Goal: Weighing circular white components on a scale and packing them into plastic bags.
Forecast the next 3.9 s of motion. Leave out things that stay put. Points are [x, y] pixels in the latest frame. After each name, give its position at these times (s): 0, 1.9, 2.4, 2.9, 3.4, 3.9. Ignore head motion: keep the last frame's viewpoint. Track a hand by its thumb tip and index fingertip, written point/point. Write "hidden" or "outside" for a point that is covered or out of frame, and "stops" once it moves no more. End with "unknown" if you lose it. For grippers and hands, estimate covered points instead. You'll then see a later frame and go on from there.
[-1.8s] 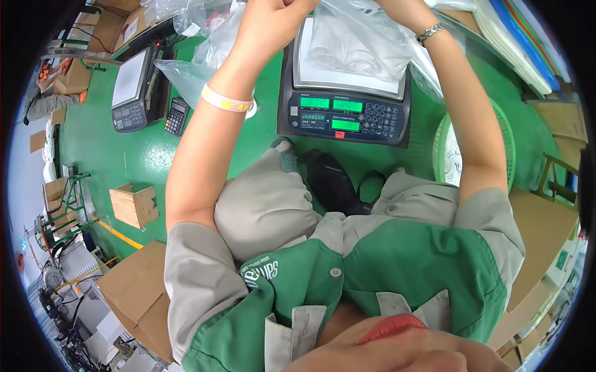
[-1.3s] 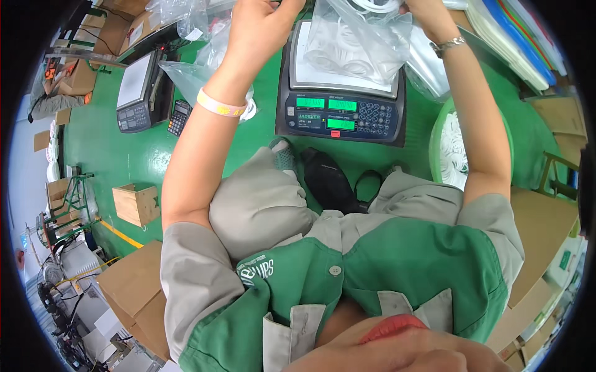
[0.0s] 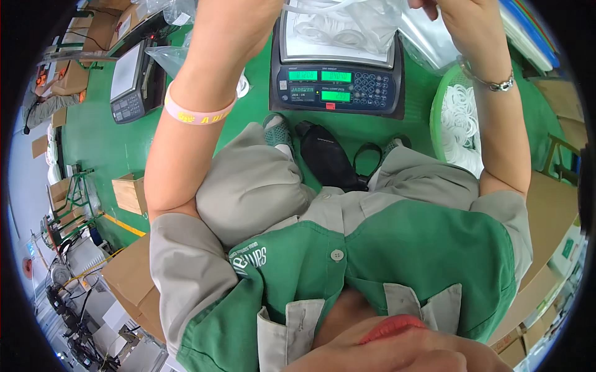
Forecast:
clear plastic bag of white rings: [340, 24] [351, 25] outside [192, 77] [185, 85] [184, 93]
a few white rings: [321, 7] [506, 24] [491, 99] hidden hidden hidden

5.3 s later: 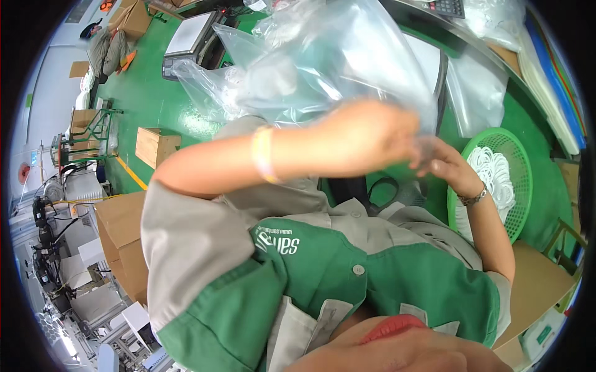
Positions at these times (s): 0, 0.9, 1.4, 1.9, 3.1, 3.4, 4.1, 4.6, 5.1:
large clear plastic bag: [340, 65] [413, 147] [419, 132] [420, 122] [444, 132] [419, 159] [414, 125] [453, 144] [426, 138]
bunch of white rings: hidden [464, 214] [458, 204] [492, 216] [521, 197] [439, 147] [407, 130] [465, 161] [435, 162]
left hand: [411, 158]/[391, 139] [368, 100]/[390, 86] [380, 80]/[405, 72] [377, 68]/[409, 57] [416, 100]/[463, 78] [430, 133]/[478, 112] [437, 192]/[489, 184] [426, 117]/[467, 85] [405, 97]/[394, 92]
right hand: [427, 157]/[415, 151] [477, 219]/[490, 220] [458, 203]/[483, 206] [466, 219]/[485, 214] [514, 204]/[520, 179] [439, 159]/[432, 126] [436, 128]/[421, 113] [465, 167]/[460, 148] [502, 208]/[521, 199]

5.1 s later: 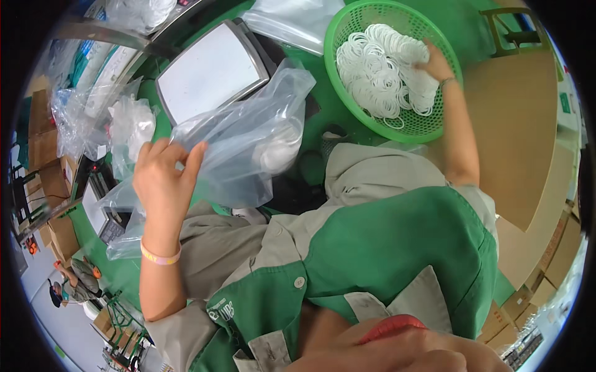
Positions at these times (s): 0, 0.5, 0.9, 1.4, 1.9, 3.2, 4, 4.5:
large clear plastic bag: [247, 144] [248, 129] [272, 147] [288, 121] [266, 118] [193, 85] [204, 95] [198, 84]
bunch of white rings: [277, 147] [292, 123] [298, 132] [274, 149] hidden hidden hidden hidden
bunch of white rings: [416, 70] [407, 59] [410, 81] [429, 28] hidden hidden hidden hidden
left hand: [194, 150]/[183, 162] [199, 156]/[220, 120] [187, 138]/[194, 128] [219, 145]/[217, 82] [180, 168]/[181, 106] [90, 113]/[57, 98] [117, 107]/[94, 69] [121, 113]/[101, 75]
right hand: [413, 64]/[420, 36] [409, 86]/[407, 67] [419, 70]/[424, 61] [440, 32]/[432, 20] [302, 122]/[273, 113] [142, 70]/[141, 58] [180, 96]/[180, 90] [186, 94]/[185, 88]

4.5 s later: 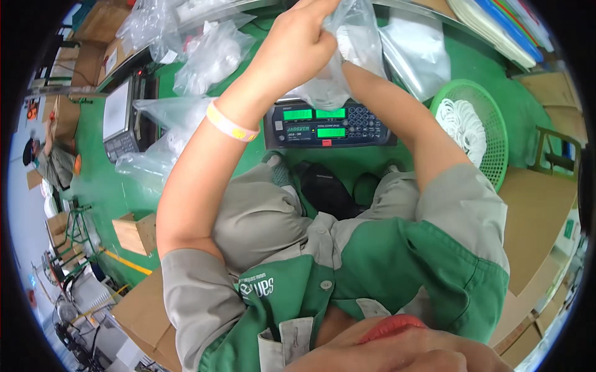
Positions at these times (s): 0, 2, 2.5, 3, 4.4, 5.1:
bunch of white rings: [354, 42] hidden hidden hidden [529, 144] [519, 125]
small clear plastic bag: [452, 208] [452, 208] [452, 208] [431, 167] [401, 151] [405, 141]
left hand: [322, 27]/outside [354, 51]/[381, 11] [407, 196]/[412, 187] [400, 150]/[398, 150] [350, 158]/[364, 136] [371, 169]/[380, 153]

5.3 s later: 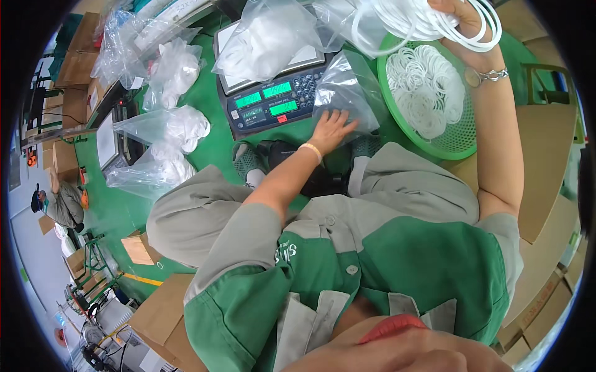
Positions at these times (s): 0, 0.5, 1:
bunch of white rings: [428, 19] [441, 28] [394, 37]
small clear plastic bag: [346, 93] [351, 94] [379, 105]
left hand: [342, 129]/[356, 120] [343, 82]/[336, 84] [366, 25]/[363, 29]
right hand: [439, 1]/outside [442, 9]/outside [401, 40]/[381, 31]

